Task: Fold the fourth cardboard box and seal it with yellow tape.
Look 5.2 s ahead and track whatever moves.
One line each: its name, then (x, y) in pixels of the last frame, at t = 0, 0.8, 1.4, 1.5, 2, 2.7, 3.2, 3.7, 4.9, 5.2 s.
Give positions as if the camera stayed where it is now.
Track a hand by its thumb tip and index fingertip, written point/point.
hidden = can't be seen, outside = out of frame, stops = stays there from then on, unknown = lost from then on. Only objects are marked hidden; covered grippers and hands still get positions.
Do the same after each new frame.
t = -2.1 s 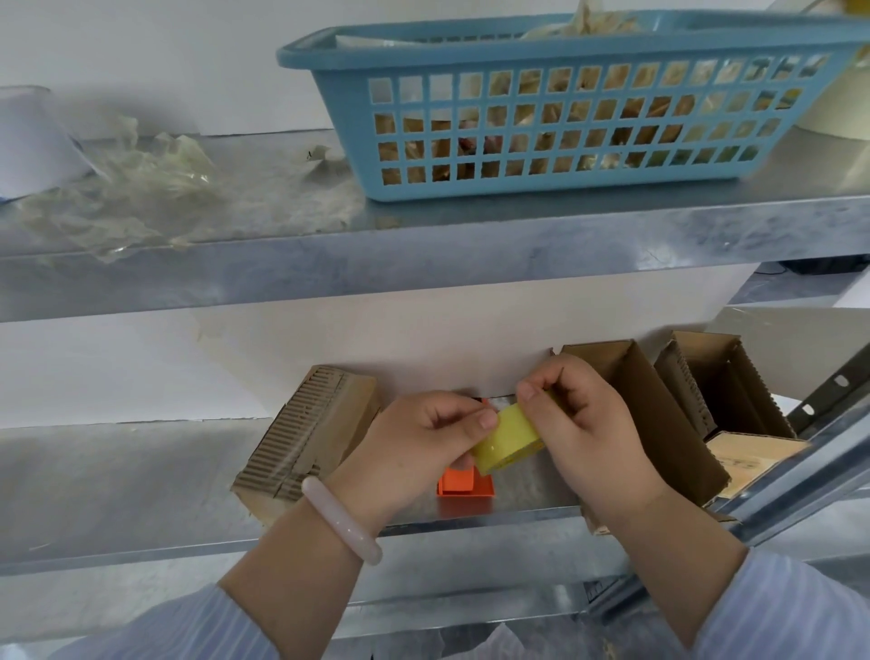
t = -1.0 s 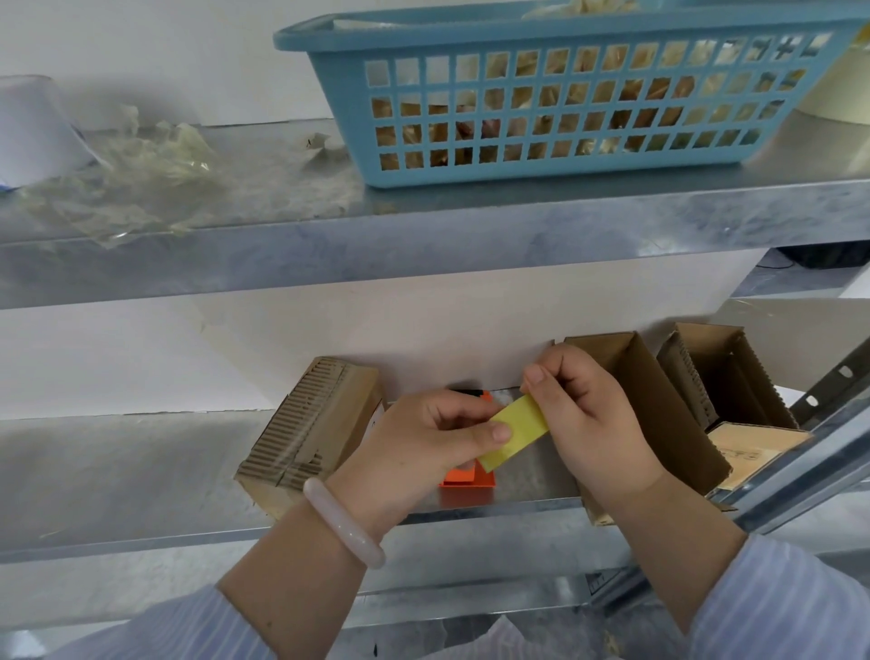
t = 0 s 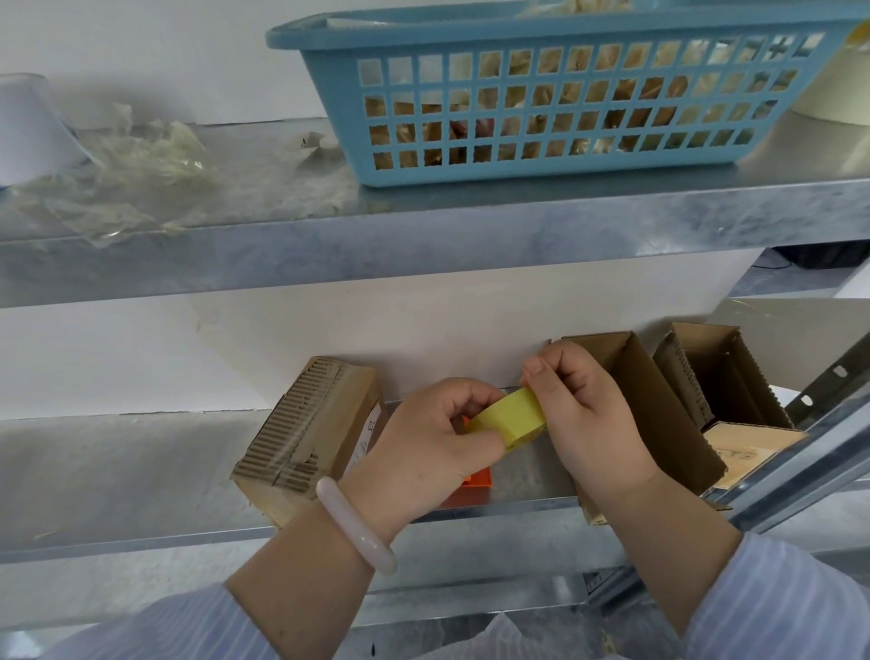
yellow tape roll: (511, 420) (526, 394) (520, 406) (520, 407) (517, 412) (545, 400) (520, 411) (495, 437) (509, 454) (512, 457)
left hand: (503, 436)/(521, 409) (484, 401)/(482, 403) (475, 407)/(477, 431) (475, 407)/(475, 430) (445, 391)/(449, 406) (408, 371)/(423, 386) (409, 351)/(423, 356) (413, 361)/(435, 354) (471, 435)/(467, 439) (462, 427)/(456, 428)
right hand: (526, 360)/(527, 388) (531, 371)/(535, 376) (529, 373)/(531, 388) (530, 371)/(532, 388) (543, 366)/(540, 392) (572, 350)/(580, 374) (555, 398)/(522, 403) (505, 446)/(496, 443) (528, 470)/(521, 474) (534, 470)/(511, 467)

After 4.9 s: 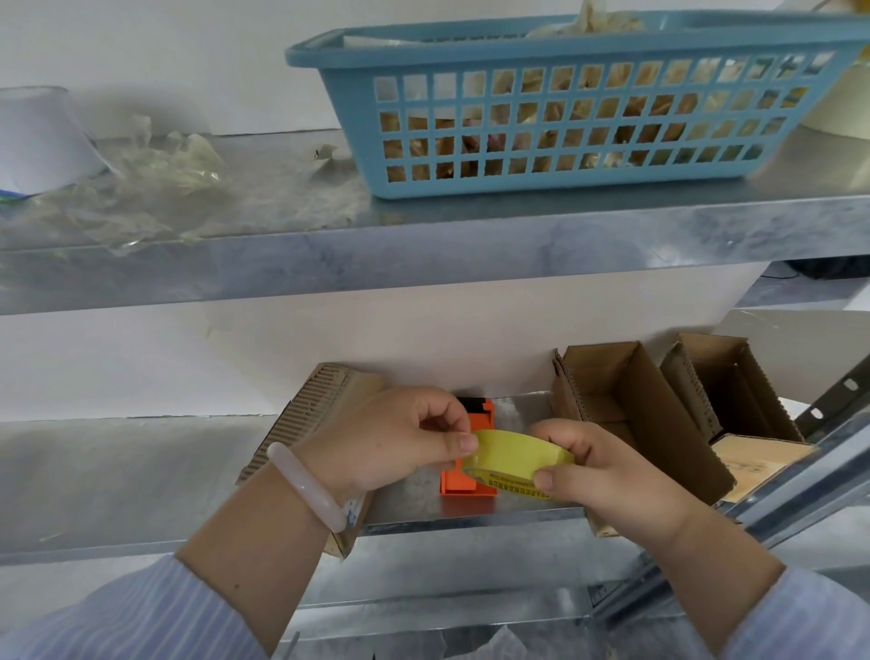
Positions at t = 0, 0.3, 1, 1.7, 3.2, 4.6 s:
yellow tape roll: (517, 464) (519, 467) (526, 440) (562, 429) (548, 407) (533, 397)
left hand: (478, 444)/(474, 448) (468, 436)/(463, 437) (436, 373)/(440, 381) (404, 366)/(413, 371) (508, 402)/(505, 419) (475, 392)/(462, 392)
right hand: (536, 481)/(529, 484) (541, 481)/(518, 478) (551, 461)/(557, 467) (610, 404)/(590, 455) (608, 368)/(563, 406) (577, 376)/(532, 390)

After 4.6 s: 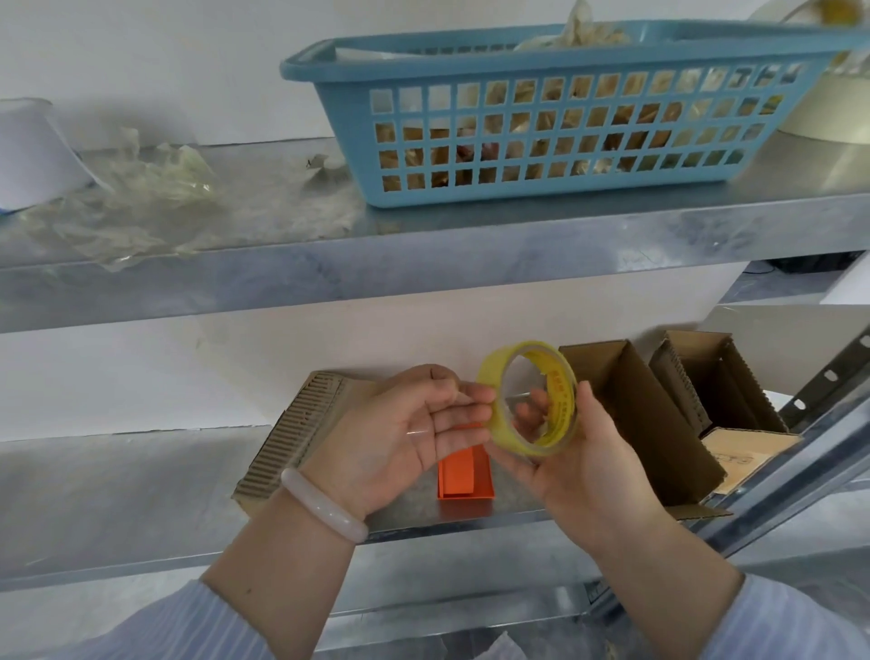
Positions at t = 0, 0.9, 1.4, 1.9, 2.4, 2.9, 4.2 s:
yellow tape roll: (529, 399) (520, 459) (546, 432) (575, 406) (633, 365) (591, 371) (619, 397)
left hand: (473, 396)/(460, 397) (460, 374)/(458, 387) (436, 364)/(427, 382) (416, 371)/(408, 390) (397, 390)/(379, 409) (427, 406)/(423, 411) (470, 428)/(465, 445)
right hand: (571, 376)/(527, 392) (515, 415)/(504, 406) (546, 399)/(541, 379) (581, 389)/(592, 383) (640, 358)/(656, 368) (602, 360)/(594, 351) (653, 376)/(641, 381)

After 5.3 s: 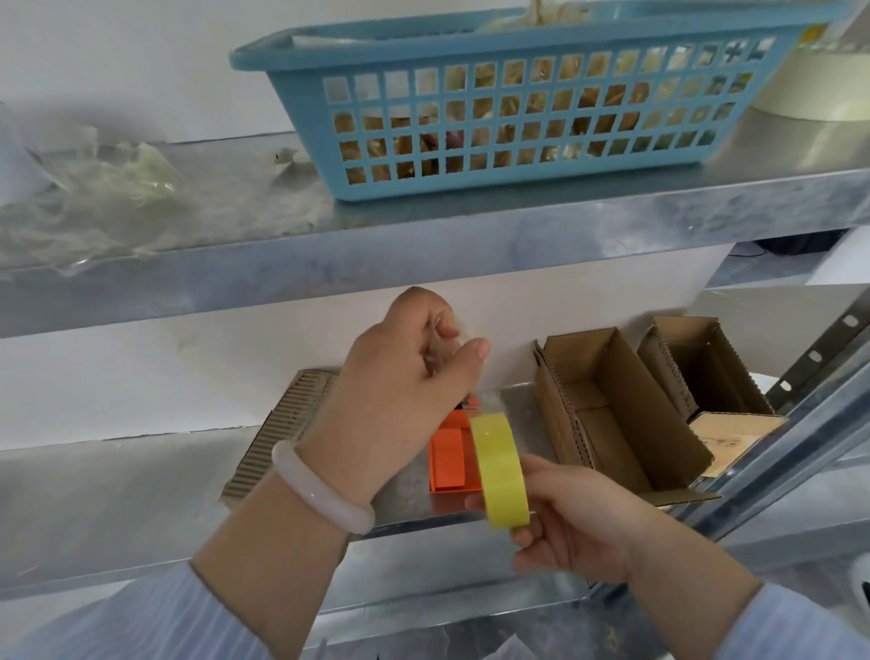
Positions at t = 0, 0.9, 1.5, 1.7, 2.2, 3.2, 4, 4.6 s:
yellow tape roll: (500, 471) (506, 476) (525, 508) (526, 504) (562, 518) (549, 486) (511, 490) (508, 501)
orange tape dispenser: (455, 448) (455, 448) (455, 448) (455, 448) (455, 448) (455, 448) (455, 434) (469, 429)
left hand: (482, 335)/(454, 338) (402, 353)/(386, 366) (385, 356)/(374, 366) (381, 369)/(378, 382) (473, 416)/(434, 398) (395, 372)/(400, 344) (471, 447)/(454, 445) (443, 436)/(433, 435)
right hand: (500, 488)/(472, 475) (507, 473)/(511, 419) (474, 485)/(493, 424) (475, 477)/(493, 437) (518, 486)/(530, 446) (506, 464)/(516, 425) (483, 489)/(474, 441) (483, 468)/(484, 440)

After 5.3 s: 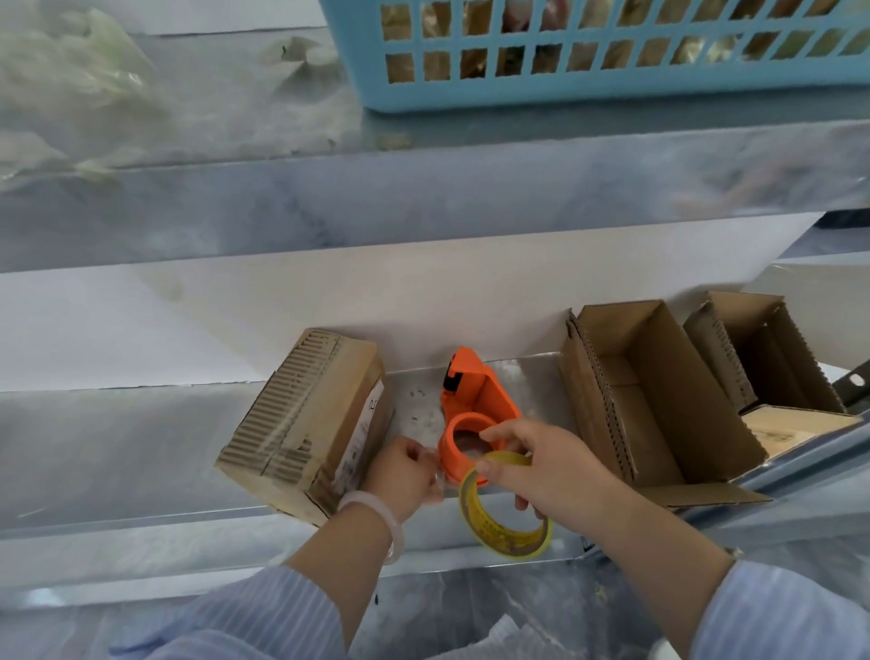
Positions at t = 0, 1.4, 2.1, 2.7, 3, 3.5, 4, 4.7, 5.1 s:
yellow tape roll: (506, 505) (504, 497) (463, 450) (468, 452) (464, 452) (466, 474) (479, 495) (544, 466) (561, 462)
orange tape dispenser: (477, 412) (477, 412) (477, 412) (453, 418) (459, 409) (476, 428) (488, 449) (560, 442) (601, 436)
left hand: (427, 459)/(424, 464) (341, 351)/(342, 338) (361, 342)/(359, 336) (407, 352)/(398, 341) (420, 375)/(401, 347) (424, 375)/(417, 341) (418, 374)/(412, 343) (392, 366)/(383, 348) (392, 327)/(377, 308)
right hand: (476, 461)/(480, 433) (489, 445)/(482, 436) (461, 406)/(466, 409) (471, 408)/(455, 394) (476, 405)/(476, 390) (507, 438)/(505, 466) (511, 462)/(488, 467) (589, 429)/(564, 406) (586, 438)/(590, 438)

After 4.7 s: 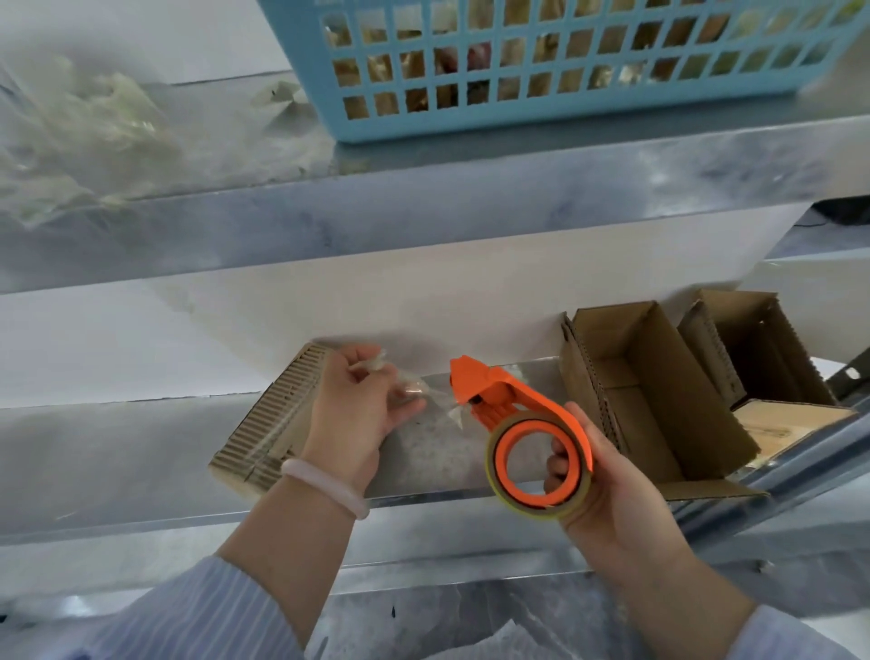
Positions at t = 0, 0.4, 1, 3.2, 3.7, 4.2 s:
orange tape dispenser: (523, 427) (541, 412) (542, 423) hidden hidden (552, 405)
left hand: (388, 370)/(379, 353) (386, 333)/(373, 316) (411, 296)/(396, 286) (419, 269)/(410, 261) unknown
right hand: (579, 427)/(556, 405) (573, 434)/(575, 433) (568, 424)/(585, 450) unknown

